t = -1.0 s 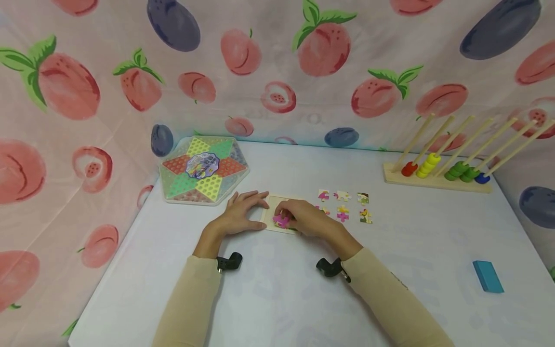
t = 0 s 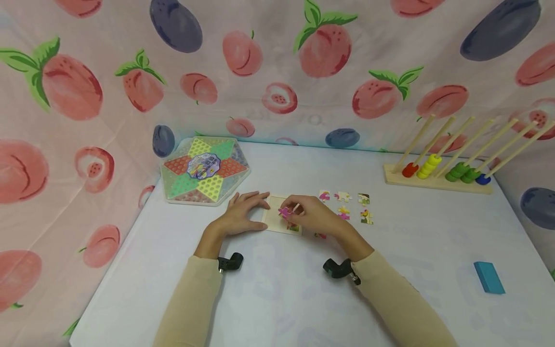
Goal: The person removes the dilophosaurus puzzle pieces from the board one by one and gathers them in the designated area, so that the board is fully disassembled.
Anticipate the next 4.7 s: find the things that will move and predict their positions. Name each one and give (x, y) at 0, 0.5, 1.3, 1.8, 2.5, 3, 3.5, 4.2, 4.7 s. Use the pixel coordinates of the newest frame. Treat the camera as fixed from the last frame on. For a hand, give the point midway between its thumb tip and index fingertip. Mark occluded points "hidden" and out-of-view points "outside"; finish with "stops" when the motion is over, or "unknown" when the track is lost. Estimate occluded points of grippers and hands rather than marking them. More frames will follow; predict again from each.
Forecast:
pink puzzle piece: (285, 212) (322, 203) (341, 232) stops
right hand: (285, 215) (320, 202) (346, 231) (344, 232) (342, 234) (342, 235) (343, 229) (317, 208) (294, 219)

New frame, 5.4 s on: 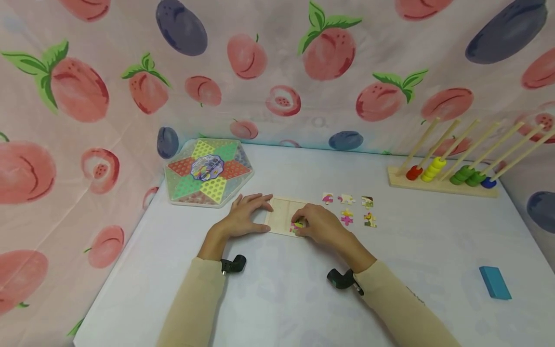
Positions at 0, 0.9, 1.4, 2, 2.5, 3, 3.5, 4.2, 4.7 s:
pink and green corner puzzle piece: (298, 225) (297, 225) (297, 225) (314, 207) (355, 205) (376, 226) (372, 237) stops
right hand: (294, 229) (294, 229) (294, 227) (310, 207) (351, 204) (375, 223) (371, 237) stops

